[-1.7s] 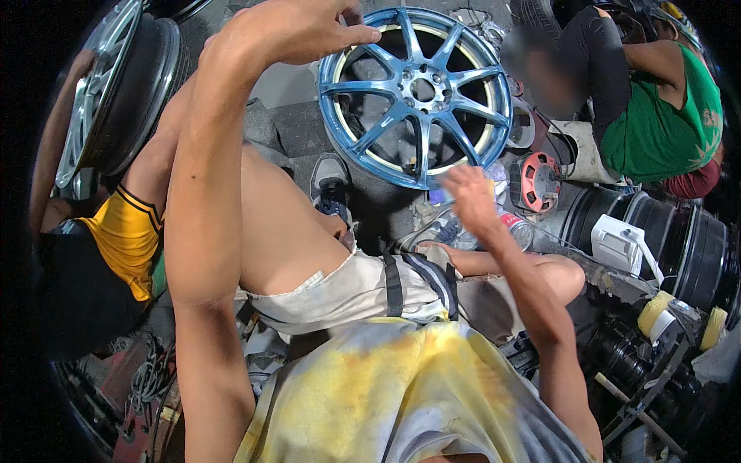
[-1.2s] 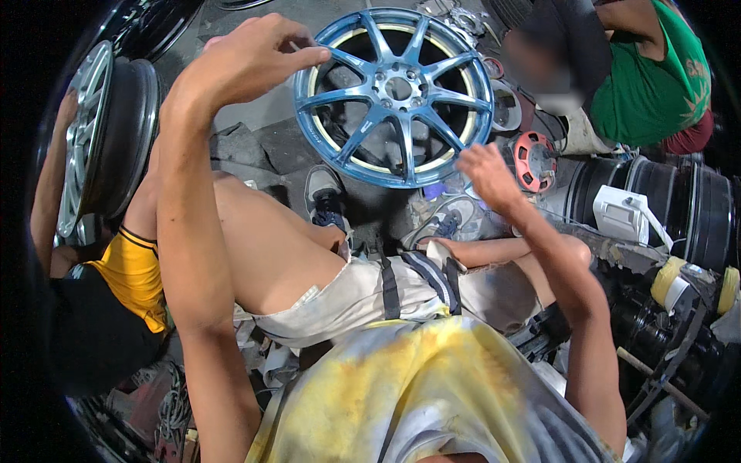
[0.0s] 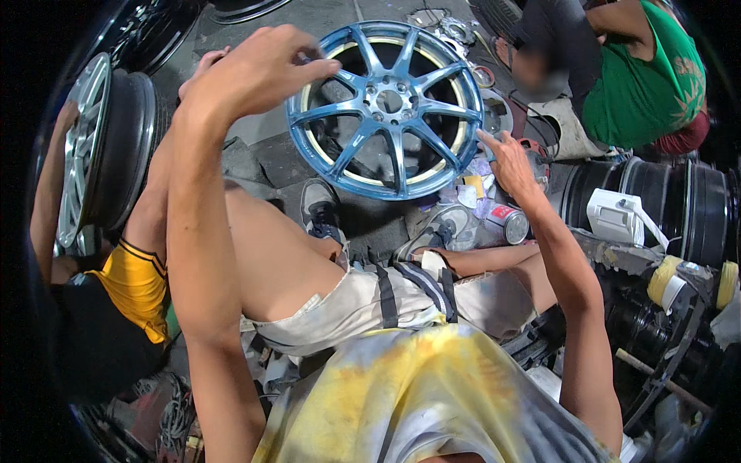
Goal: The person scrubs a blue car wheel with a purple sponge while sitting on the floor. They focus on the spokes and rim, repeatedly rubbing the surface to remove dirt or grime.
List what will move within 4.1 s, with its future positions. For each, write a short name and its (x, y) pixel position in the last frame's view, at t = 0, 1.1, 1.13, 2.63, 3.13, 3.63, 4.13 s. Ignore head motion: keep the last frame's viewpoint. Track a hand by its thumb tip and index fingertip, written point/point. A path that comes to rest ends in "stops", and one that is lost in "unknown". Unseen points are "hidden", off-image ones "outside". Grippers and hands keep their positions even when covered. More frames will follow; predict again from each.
blue alloy car wheel: (388, 105) (388, 105) (388, 105) (388, 105) (388, 105) (391, 103) (404, 106)
purple-blue sponge: hidden (473, 143) (477, 133) (476, 132) (492, 181) (475, 170) (508, 133)
left hand: (330, 64)/(309, 60) (335, 71)/(314, 63) (336, 70)/(315, 63) (333, 68)/(316, 73) (310, 97)/(290, 98) (332, 122)/(318, 118) (371, 160)/(364, 155)
right hand: (502, 162)/(483, 133) (481, 142)/(474, 138) (483, 142)/(477, 136) (483, 144)/(482, 132) (479, 180)/(482, 186) (459, 162)/(454, 169) (495, 132)/(500, 130)

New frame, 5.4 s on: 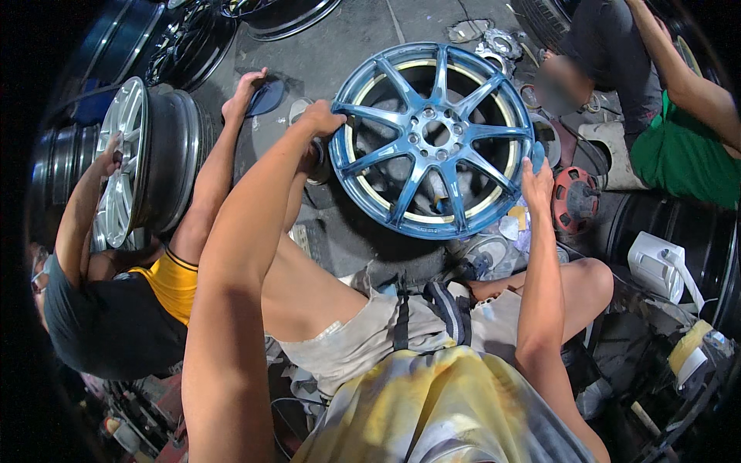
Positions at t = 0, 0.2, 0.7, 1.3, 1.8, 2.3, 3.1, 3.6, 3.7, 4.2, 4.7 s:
blue alloy car wheel: (434, 137) (435, 136) (413, 147) (415, 150) (413, 149) (410, 149) (401, 154) (403, 161) (417, 168) (420, 174) (417, 178)
purple-blue sponge: (537, 156) (539, 158) (518, 193) (523, 203) hidden hidden (490, 146) (472, 194) (453, 229) (500, 213) (497, 191)
left hand: (347, 120)/(328, 119) (349, 132)/(325, 140) (456, 164)/(442, 138) (447, 156)/(437, 134) (450, 155)/(444, 140) (437, 201)/(427, 195) (375, 218)/(374, 234) (338, 173)/(329, 174) (334, 139)/(328, 138) (346, 119)/(330, 133) (332, 131)/(323, 148)
right hand: (528, 158)/(536, 157) (526, 161)/(534, 157) (500, 193)/(503, 193) (519, 194)/(522, 202) (480, 232)/(486, 209) (489, 217)/(496, 206) (485, 146)/(496, 138) (465, 189)/(474, 192) (442, 217)/(449, 223) (485, 206)/(493, 208) (487, 185)/(494, 188)

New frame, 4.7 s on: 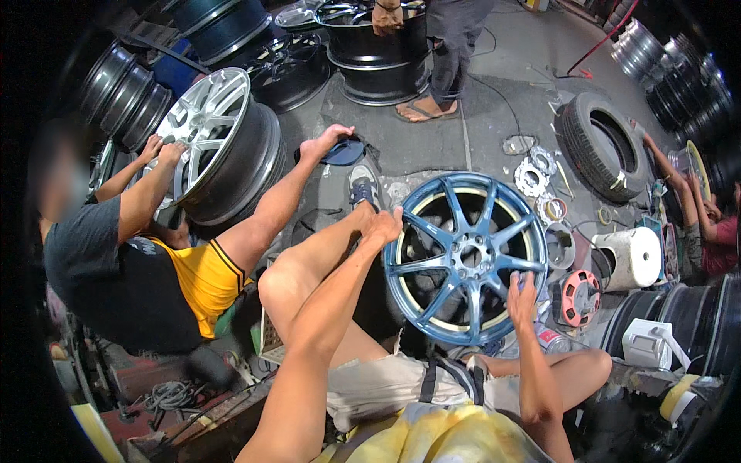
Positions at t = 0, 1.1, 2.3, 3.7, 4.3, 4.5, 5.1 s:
blue alloy car wheel: (469, 257) (457, 270) stops
purple-blue sponge: (521, 281) (463, 304) (449, 290) (441, 276) (445, 279) (446, 285) (447, 278)
left hand: (401, 203)/(383, 216) (409, 182)/(393, 201) (412, 183)/(396, 199) (409, 183)/(392, 198) (414, 182)/(396, 200) stops
right hand: (514, 275)/(518, 279) (459, 307)/(459, 297) (445, 284)/(447, 286) (441, 284)/(442, 281) (443, 280)/(445, 278) stops

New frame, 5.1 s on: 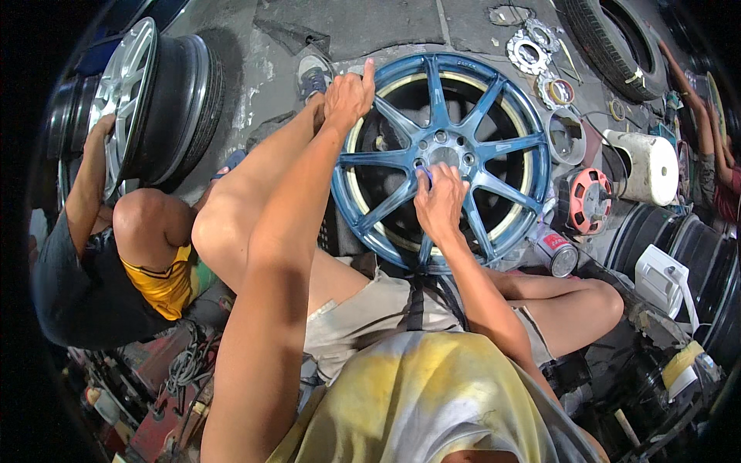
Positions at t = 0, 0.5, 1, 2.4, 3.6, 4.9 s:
purple-blue sponge: (426, 176) (428, 195) (431, 189) (427, 187) (431, 190) (416, 183)

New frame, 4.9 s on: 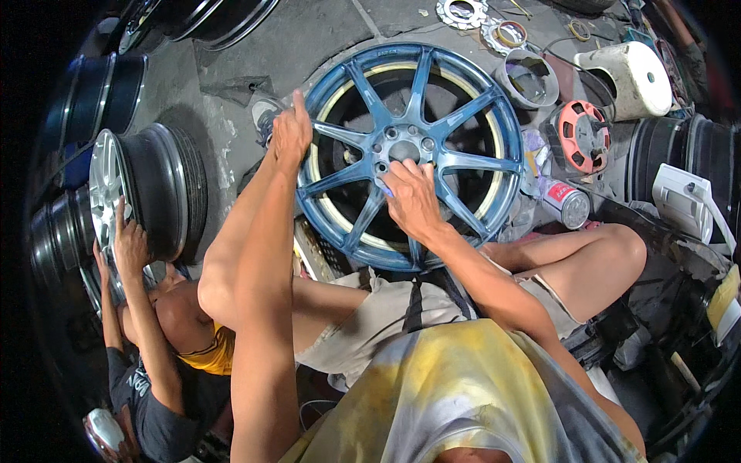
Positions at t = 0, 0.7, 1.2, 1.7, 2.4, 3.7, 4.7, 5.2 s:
blue alloy car wheel: (406, 155) (405, 157) (409, 160) (409, 160) (404, 157) (412, 151) (424, 147) (424, 148)
purple-blue sponge: (386, 189) (396, 195) (459, 185) (462, 184) (477, 181) (518, 82) (400, 158) (403, 176)
left hand: (300, 94)/(299, 116) (302, 96)/(296, 116) (364, 200)/(372, 171) (369, 204)/(375, 174) (438, 159)/(420, 125) (411, 189)/(398, 210) (308, 112)/(308, 128) (311, 112)/(308, 130)
right hand: (393, 196)/(389, 187) (395, 201)/(396, 194) (455, 188)/(454, 182) (457, 187)/(457, 181) (471, 181)/(475, 176) (504, 83)/(503, 82) (394, 161)/(401, 155) (399, 170)/(402, 167)

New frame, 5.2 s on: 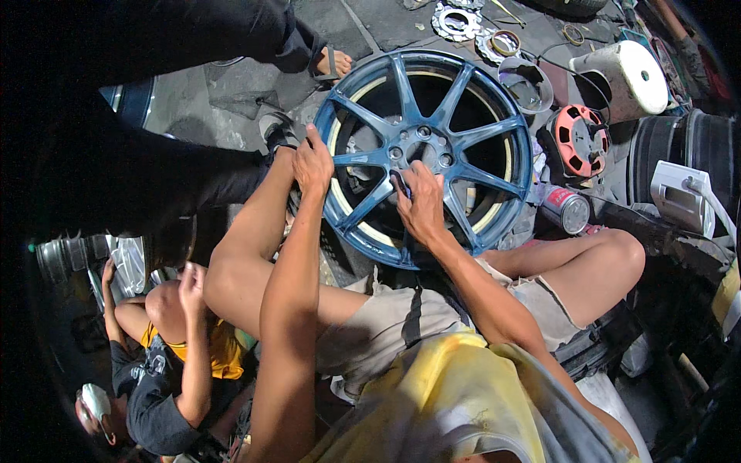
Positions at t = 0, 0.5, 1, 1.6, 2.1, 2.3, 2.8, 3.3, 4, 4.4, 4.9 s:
purple-blue sponge: (401, 183) (394, 173) (398, 167) (401, 164) (403, 168) (402, 172) (350, 225) (362, 204) (353, 244) (348, 238) (343, 233)
left hand: (312, 123)/(311, 141) (308, 124)/(309, 142) (312, 123)/(312, 140) (314, 122)/(316, 140) (313, 121)/(319, 139) (311, 119)/(320, 135) (288, 134)/(276, 148) (220, 140)/(226, 140) (226, 160)/(225, 160) (211, 166)/(221, 175) (206, 163)/(216, 172)
right hand: (397, 178)/(399, 175) (391, 172)/(394, 170) (394, 167)/(398, 162) (395, 165)/(402, 166) (393, 161)/(402, 161) (389, 174)/(394, 171) (349, 230)/(347, 226) (354, 209)/(352, 201) (367, 249)/(349, 236) (364, 240)/(337, 225) (358, 232)/(333, 215)

